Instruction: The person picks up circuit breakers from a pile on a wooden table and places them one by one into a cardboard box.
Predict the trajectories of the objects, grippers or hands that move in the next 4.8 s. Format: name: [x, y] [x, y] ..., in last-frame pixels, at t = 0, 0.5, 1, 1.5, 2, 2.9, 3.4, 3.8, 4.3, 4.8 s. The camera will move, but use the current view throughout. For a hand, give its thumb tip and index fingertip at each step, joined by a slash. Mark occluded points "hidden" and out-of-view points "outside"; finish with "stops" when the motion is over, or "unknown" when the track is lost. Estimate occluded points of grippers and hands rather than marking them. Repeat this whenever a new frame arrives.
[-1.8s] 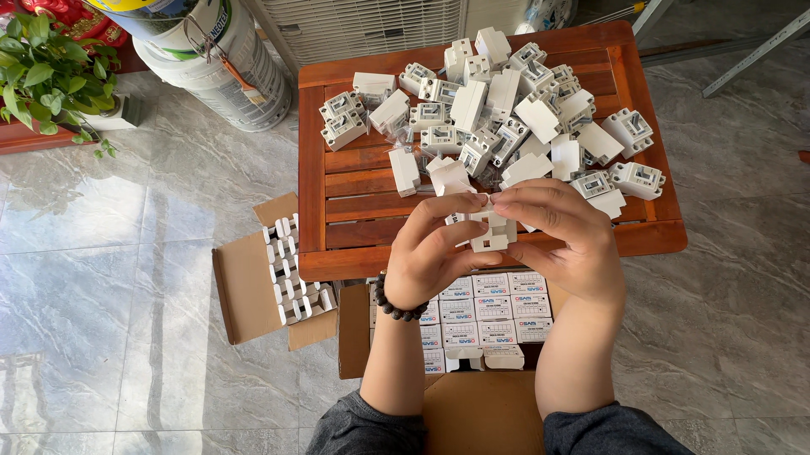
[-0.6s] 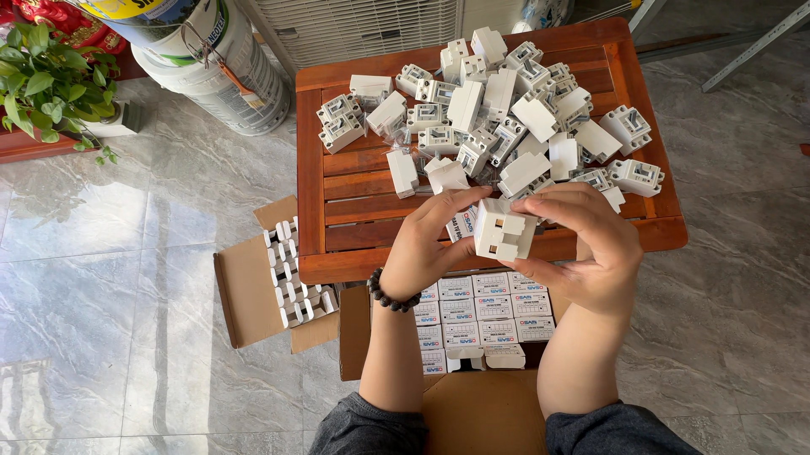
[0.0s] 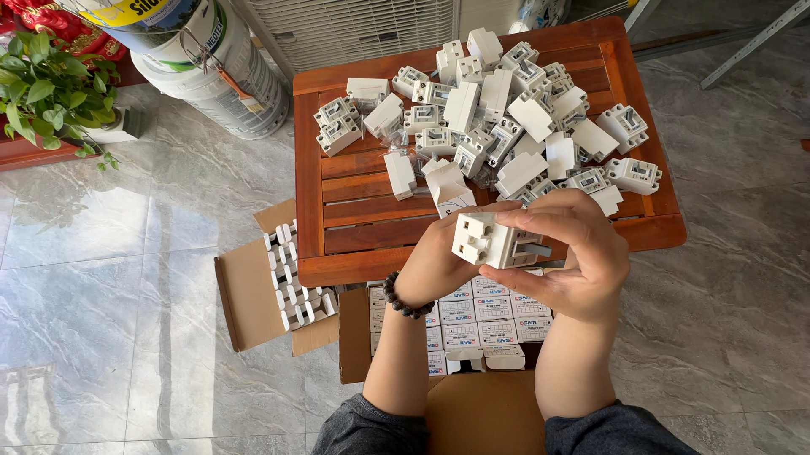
white circuit breaker: [491, 240] [489, 242] [486, 239] [489, 227] [485, 217] [489, 219] [482, 211] [490, 201] [483, 198] [447, 182]
small white printed box: [456, 203] [456, 203] [456, 203] [456, 203] [456, 203] [456, 203] [456, 203] [456, 203] [459, 214] [461, 220]
left hand: [513, 251]/[508, 218] [512, 252]/[511, 219] [498, 249]/[500, 201] [476, 238]/[461, 192] [473, 244]/[445, 205] [474, 246]/[440, 197] [482, 231]/[465, 204] [476, 231]/[453, 173] [468, 227]/[448, 188] [435, 207]/[412, 180]
right hand: [485, 263]/[519, 221] [483, 266]/[506, 231] [487, 270]/[516, 232] [516, 252]/[535, 219] [499, 238]/[534, 193] [507, 243]/[545, 204] [479, 226]/[489, 183] [479, 231]/[491, 186] [472, 226]/[482, 173] [470, 216]/[478, 175]

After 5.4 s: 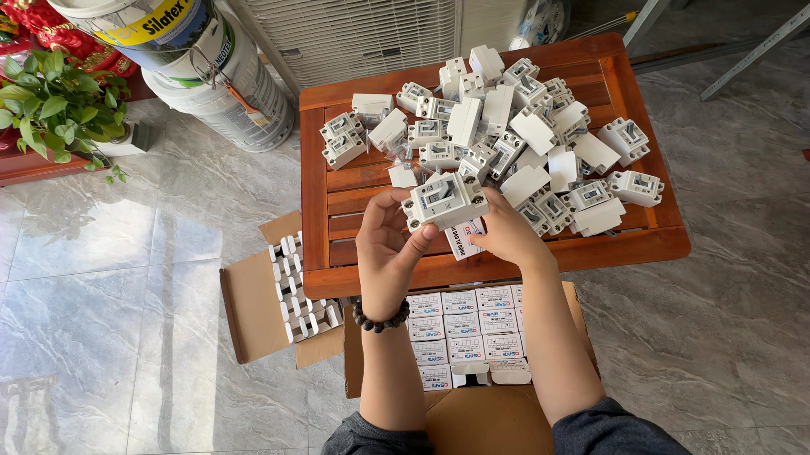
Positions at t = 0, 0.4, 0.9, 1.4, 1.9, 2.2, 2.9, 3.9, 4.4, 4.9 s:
white circuit breaker: [444, 201] [447, 200] [458, 196] [461, 184] [442, 182] [434, 188] [429, 201] [435, 208] [438, 224] [450, 228]
small white printed box: [466, 236] [465, 237] [463, 236] [458, 229] [448, 225] [448, 225] [444, 228] [442, 223] [444, 224] [455, 225]
left hand: [433, 225]/[409, 198] [434, 223]/[410, 196] [439, 212]/[422, 190] [439, 194]/[433, 182] [426, 192]/[414, 183] [423, 190]/[409, 183] [434, 215]/[406, 191] [442, 227]/[422, 203] [443, 244]/[429, 215] [452, 234]/[439, 210]
right hand: [471, 240]/[467, 199] [467, 239]/[468, 188] [468, 238]/[467, 196] [460, 230]/[466, 175] [457, 231]/[456, 198] [457, 231]/[459, 199] [451, 236]/[444, 187] [447, 237]/[436, 199] [455, 226]/[455, 213] [474, 231]/[473, 219]

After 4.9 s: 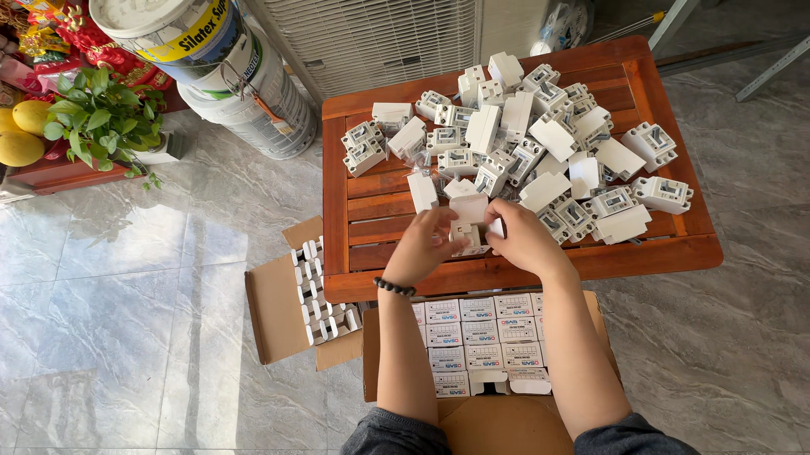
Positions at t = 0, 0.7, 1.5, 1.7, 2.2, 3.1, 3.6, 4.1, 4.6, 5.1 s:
small white printed box: [470, 233] [467, 238] [465, 236] [463, 236] [472, 250] stops
small clear bag of screws: hidden [423, 167] [420, 167] [423, 173] [473, 219] [490, 214] [494, 210] [488, 209] [480, 215] [486, 208]
left hand: [467, 242]/[454, 218] [432, 193]/[440, 175] [434, 178]/[436, 168] [421, 175]/[418, 161] [464, 217]/[458, 192] [477, 220]/[475, 218] [482, 241]/[485, 222] [469, 223]/[468, 216] [469, 221]/[463, 221] [473, 227]/[462, 203]
right hand: [489, 239]/[488, 227] [491, 238]/[487, 226] [484, 249]/[483, 227] [489, 241]/[488, 221] [469, 255]/[477, 205] [490, 223]/[478, 203] [500, 212]/[491, 214] [489, 215]/[482, 213] [493, 215]/[482, 213] [494, 212]/[494, 207]

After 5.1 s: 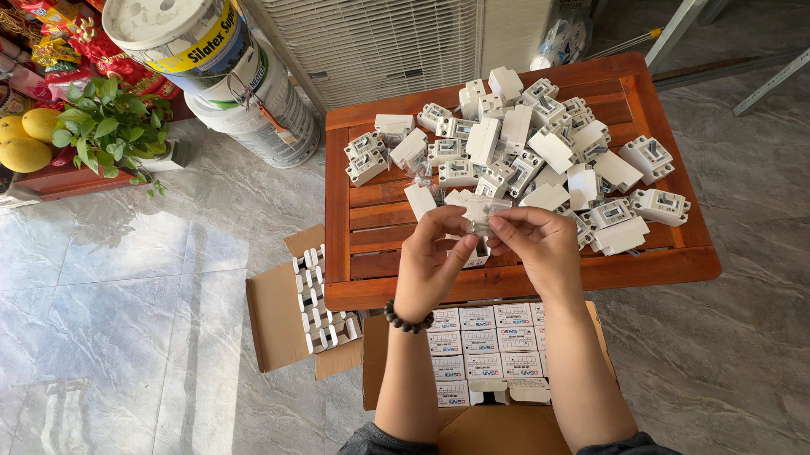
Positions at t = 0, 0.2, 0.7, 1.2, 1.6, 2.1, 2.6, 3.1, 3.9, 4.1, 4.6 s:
small clear bag of screws: [485, 217] [488, 220] [481, 226] [475, 227] [472, 231] [475, 233] [475, 236] [478, 243] [478, 248] stops
left hand: [472, 236]/[462, 213] [478, 247]/[478, 230] [465, 233]/[470, 226] [457, 225]/[461, 225] [459, 229]/[456, 233] [463, 253]/[467, 231] [464, 243]/[462, 233] [474, 250]/[471, 249] [471, 258]/[479, 250] [482, 270]/[487, 257] [442, 249]/[443, 238]
right hand: [493, 221]/[493, 217] [494, 224]/[492, 219] [490, 230]/[487, 230] [485, 228]/[478, 229] [481, 236]/[480, 223] [489, 233]/[489, 225] [494, 224]/[488, 225] [480, 245]/[489, 238] [487, 245]/[489, 237] [492, 244]/[493, 235] [493, 250]/[483, 240]

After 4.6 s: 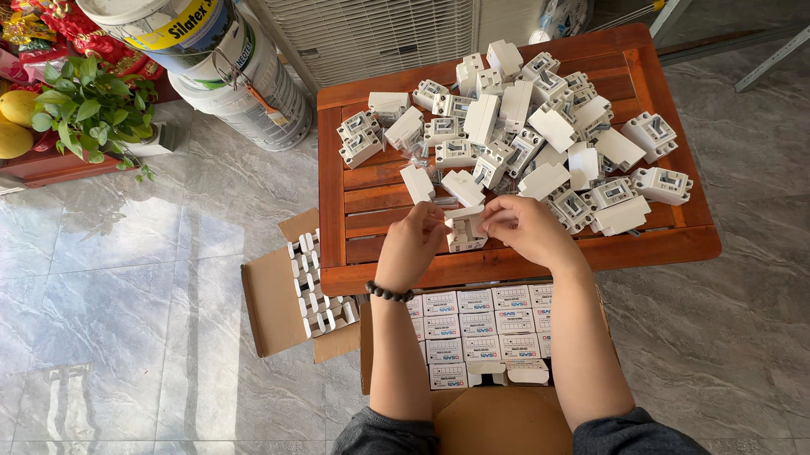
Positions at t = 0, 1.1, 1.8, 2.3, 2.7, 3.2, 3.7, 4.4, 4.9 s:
left hand: [439, 228]/[440, 217] [453, 243]/[451, 230] [453, 237]/[452, 231] [455, 238]/[451, 234] [458, 243]/[453, 239] [463, 238]/[448, 238] [461, 233]/[451, 239] [466, 242]/[451, 235] [458, 224]/[451, 232]
right hand: [491, 228]/[481, 219] [485, 243]/[481, 230] [487, 234]/[483, 229] [488, 235]/[484, 231] [478, 240]/[481, 236] [477, 236]/[482, 227] [475, 240]/[482, 230] [474, 228]/[487, 227] [474, 230]/[486, 228]

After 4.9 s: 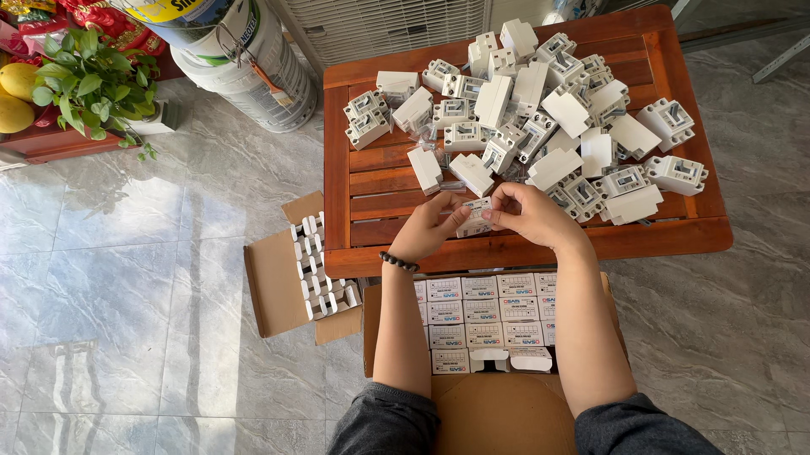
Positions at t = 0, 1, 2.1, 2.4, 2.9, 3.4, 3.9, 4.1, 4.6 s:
small white printed box: [475, 217] [483, 216] [579, 345] [585, 350] [568, 362] stops
small white printed box: [530, 360] [530, 360] [530, 360] [532, 361] [536, 361] [540, 362] [538, 363] [547, 341] [509, 235]
left hand: [465, 209]/[458, 216] [480, 235]/[479, 194] [586, 354]/[586, 309] [586, 364]/[590, 315] [545, 379]/[540, 343] [523, 346]/[517, 353] [520, 340]/[523, 335] [506, 303]/[519, 280] [485, 263]/[487, 246]
right hand: [482, 215]/[494, 213] [493, 222]/[506, 213] [599, 327]/[596, 316] [613, 337]/[600, 324] [584, 339]/[575, 305] [561, 357]/[570, 356] [572, 351]/[562, 350] [566, 355]/[553, 347] [526, 291]/[526, 246]

